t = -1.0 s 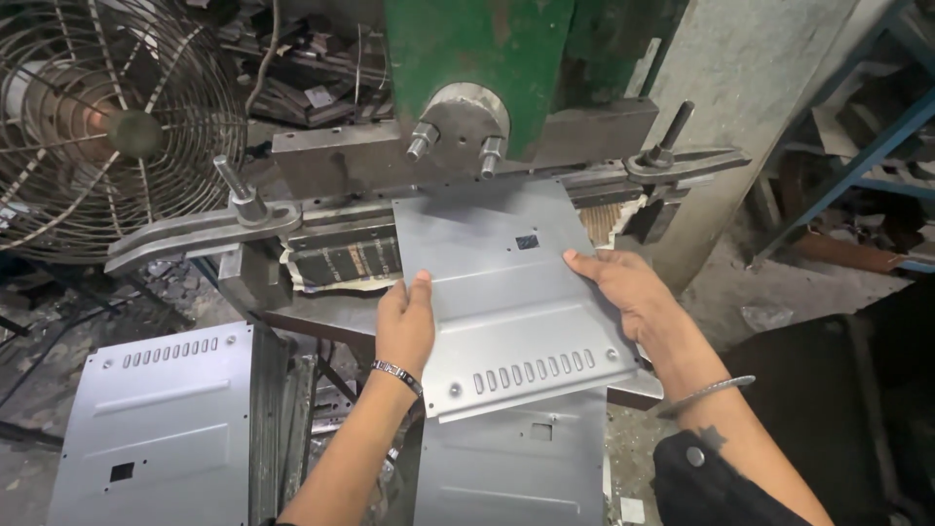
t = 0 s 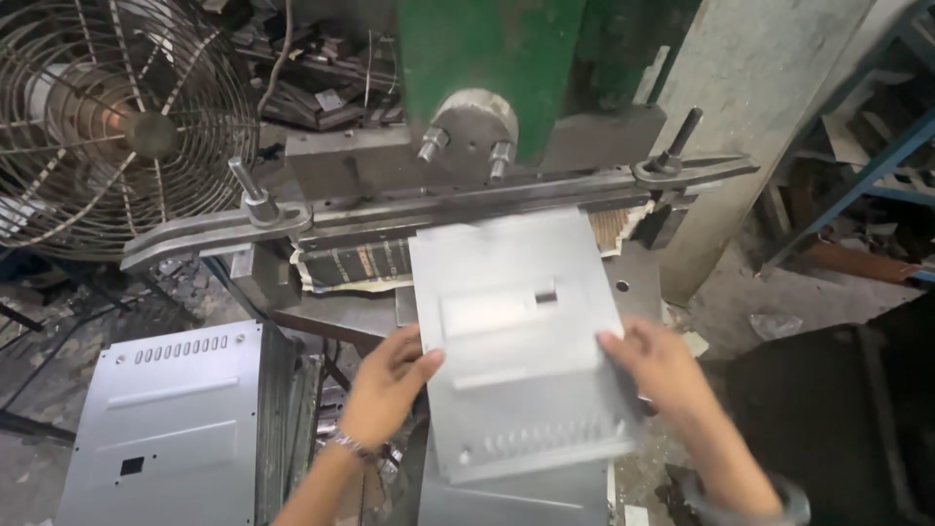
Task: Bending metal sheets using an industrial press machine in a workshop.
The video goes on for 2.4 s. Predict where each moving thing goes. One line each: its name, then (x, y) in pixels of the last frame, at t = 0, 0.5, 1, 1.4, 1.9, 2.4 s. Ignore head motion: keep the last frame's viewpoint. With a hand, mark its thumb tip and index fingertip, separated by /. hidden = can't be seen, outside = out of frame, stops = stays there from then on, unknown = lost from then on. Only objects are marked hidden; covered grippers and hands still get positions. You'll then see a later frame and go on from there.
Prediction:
grey vented metal sheet: (519, 343) (524, 442) (521, 461) stops
grey vented metal sheet: (168, 428) (168, 428) (371, 351) (502, 301) (518, 296) (518, 294)
right hand: (609, 334)/(607, 330) (603, 460)/(628, 447) (595, 429)/(620, 410) (580, 289)/(571, 297) (591, 277)/(589, 286) (602, 271)/(614, 260)

